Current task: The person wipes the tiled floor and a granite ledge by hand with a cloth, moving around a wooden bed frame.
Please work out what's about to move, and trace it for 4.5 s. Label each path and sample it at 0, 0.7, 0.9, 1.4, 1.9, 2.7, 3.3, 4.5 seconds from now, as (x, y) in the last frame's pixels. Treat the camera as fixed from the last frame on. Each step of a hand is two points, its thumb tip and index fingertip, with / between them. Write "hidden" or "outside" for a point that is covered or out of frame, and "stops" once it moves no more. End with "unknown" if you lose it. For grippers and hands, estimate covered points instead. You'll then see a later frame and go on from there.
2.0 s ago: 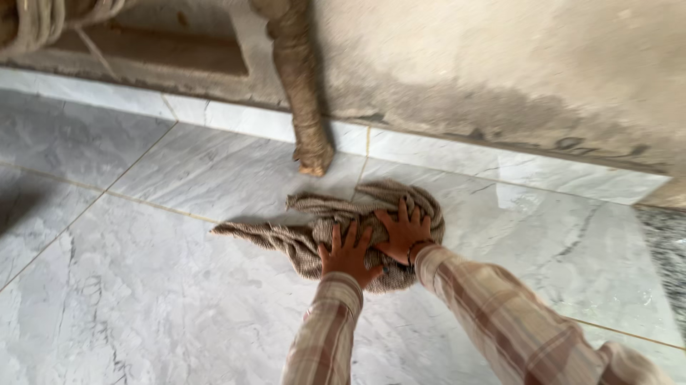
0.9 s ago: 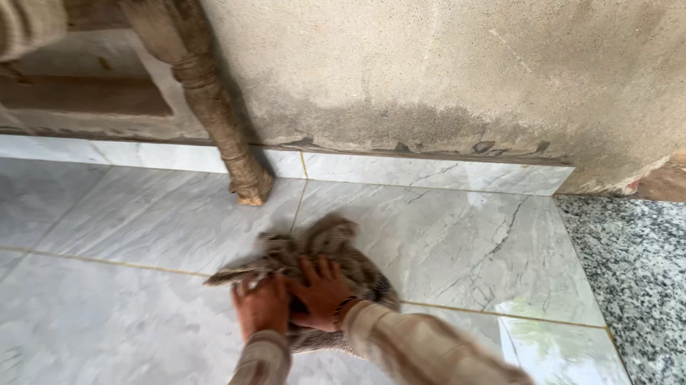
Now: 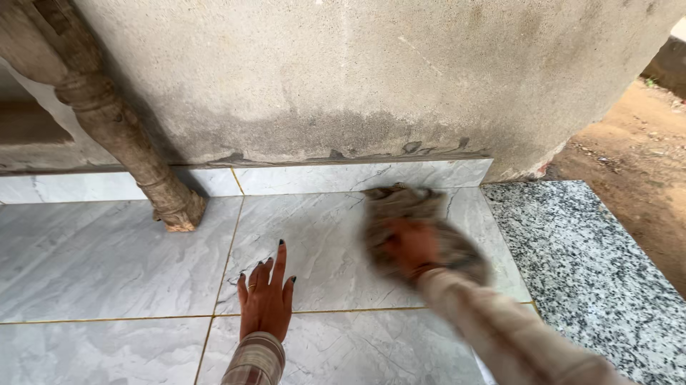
brown woven cleaning cloth: (418, 230) (319, 266) (388, 240) (282, 272) (298, 248) (288, 275) (533, 286) (575, 281)
left hand: (290, 281)/(280, 246) (180, 349)/(158, 325) (197, 342)/(175, 319) (208, 324)/(185, 300) (226, 305)/(197, 262) (231, 305)/(214, 253) (262, 263)/(249, 223) (432, 280)/(425, 224)
right hand: (388, 244)/(391, 225) (335, 281)/(333, 268) (389, 245)/(402, 219) (235, 321)/(235, 283) (306, 251)/(312, 218) (282, 309)/(268, 274) (493, 276)/(508, 259) (537, 301)/(555, 279)

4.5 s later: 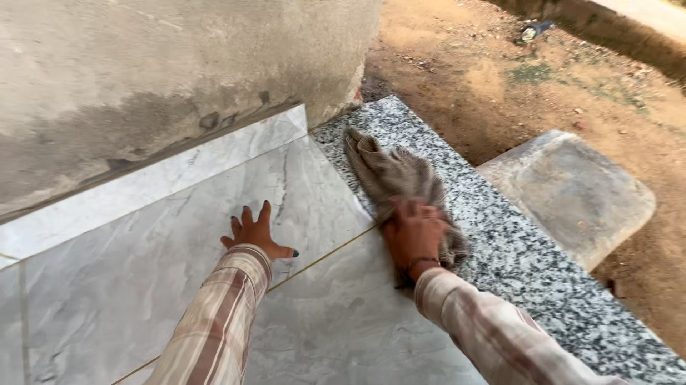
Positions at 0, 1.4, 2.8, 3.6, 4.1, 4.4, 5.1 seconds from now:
brown woven cleaning cloth: (407, 192) (433, 147) (455, 236) (493, 230) (445, 248) (279, 289) outside
left hand: (292, 256)/(265, 204) (345, 241)/(320, 174) (262, 239)/(250, 190) (357, 209)/(349, 180) (277, 239)/(263, 210) (209, 266)/(200, 242) outside
right hand: (386, 227)/(393, 199) (430, 162)/(446, 144) (412, 259)/(434, 229) (501, 250)/(517, 225) (396, 273)/(406, 244) (230, 358)/(231, 314) outside

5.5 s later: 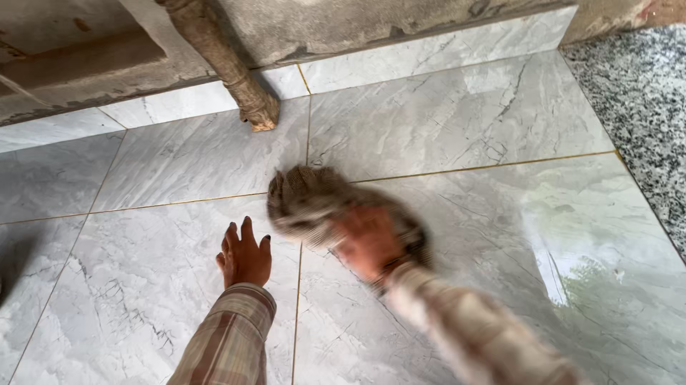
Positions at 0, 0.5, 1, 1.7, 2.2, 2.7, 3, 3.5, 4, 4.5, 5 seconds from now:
brown woven cleaning cloth: (338, 212) (481, 188) (270, 271) (617, 158) (528, 186) (520, 141) outside (634, 188) (612, 194) (583, 196) (575, 199)
left hand: (267, 239)/(246, 219) (268, 238)/(249, 222) (253, 237)/(241, 227) (351, 197)/(346, 179) (407, 161)/(401, 143) (451, 167)/(445, 143) (530, 140)/(522, 116) (612, 123)/(602, 105) (554, 156)/(558, 139) (484, 235)/(454, 200) (471, 235)/(452, 196)
right hand: (341, 253)/(330, 217) (440, 216)/(464, 189) (251, 332)/(238, 297) (594, 191)/(622, 164) (462, 219)/(475, 188) (538, 165)/(539, 158) outside (572, 214)/(599, 188) (547, 214)/(574, 186) (534, 221)/(550, 192) (524, 227)/(543, 196)

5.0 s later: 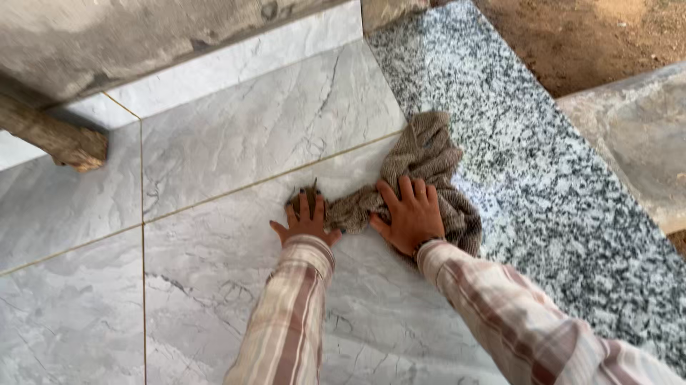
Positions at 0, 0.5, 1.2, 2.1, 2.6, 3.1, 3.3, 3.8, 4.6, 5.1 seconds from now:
brown woven cleaning cloth: (416, 176) (411, 168) (217, 289) (415, 230) (253, 380) (369, 265) (347, 251) outside (450, 258) (453, 241)
left hand: (341, 230)/(319, 194) (348, 225)/(320, 195) (168, 336)/(125, 326) (214, 285)/(202, 273) (137, 340)/(115, 325) (122, 339)/(117, 332) (88, 377)/(83, 368) outside (199, 313)/(180, 300) (321, 230)/(299, 214)
right hand: (371, 216)/(383, 181) (372, 203)/(378, 168) (229, 355)/(199, 333) (392, 225)/(389, 197) outside (348, 301)/(345, 256) (311, 288)/(305, 251) outside (381, 287)/(391, 248) (443, 278)/(448, 232)

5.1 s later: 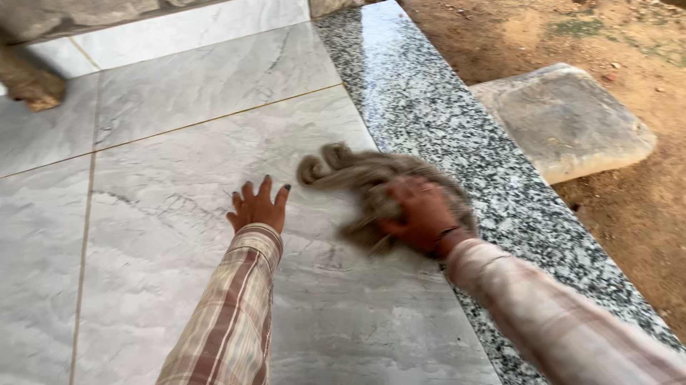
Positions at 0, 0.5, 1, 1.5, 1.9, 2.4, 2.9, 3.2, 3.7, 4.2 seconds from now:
brown woven cleaning cloth: (391, 192) (539, 192) (452, 148) (311, 246) (353, 200) (366, 185) (336, 209) (254, 225) (96, 324) outside
left hand: (283, 190)/(266, 180) (256, 191)/(240, 186) (238, 196)/(223, 187) (252, 222)/(238, 208) (202, 257)/(186, 241) (140, 278)/(126, 257) (8, 335)/outside outside outside outside
right hand: (383, 223)/(388, 186) (537, 189)/(578, 182) (454, 135)/(457, 118) (307, 270)/(295, 222) (352, 205)/(352, 168) (365, 191)/(378, 160) (306, 215)/(321, 181) (223, 241)/(239, 197) (33, 376)/(44, 323) outside

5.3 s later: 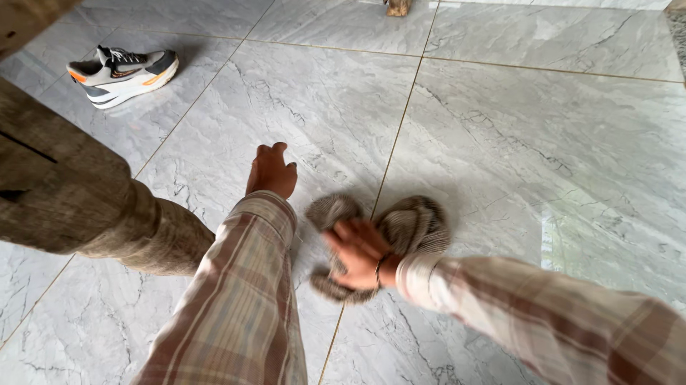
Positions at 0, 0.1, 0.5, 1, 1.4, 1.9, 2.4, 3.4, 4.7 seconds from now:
brown woven cleaning cloth: (381, 237) (363, 257) (374, 248) (443, 184) (457, 188) (439, 193) (515, 189) (432, 212) (594, 228)
left hand: (291, 166)/(281, 146) (293, 168)/(285, 149) (303, 171)/(299, 150) (308, 184)/(301, 163) (353, 165)/(342, 149) (412, 113)/(405, 116) (438, 117)/(401, 123) (467, 149)/(446, 119) (571, 167)/(543, 138)
right hand: (337, 278)/(327, 236) (323, 313)/(308, 279) (374, 296)/(353, 285) (429, 140)/(467, 119) (428, 155)/(458, 119) (399, 209)/(408, 182) (489, 207)/(502, 175) (388, 242)/(396, 218) (521, 234)/(532, 208)

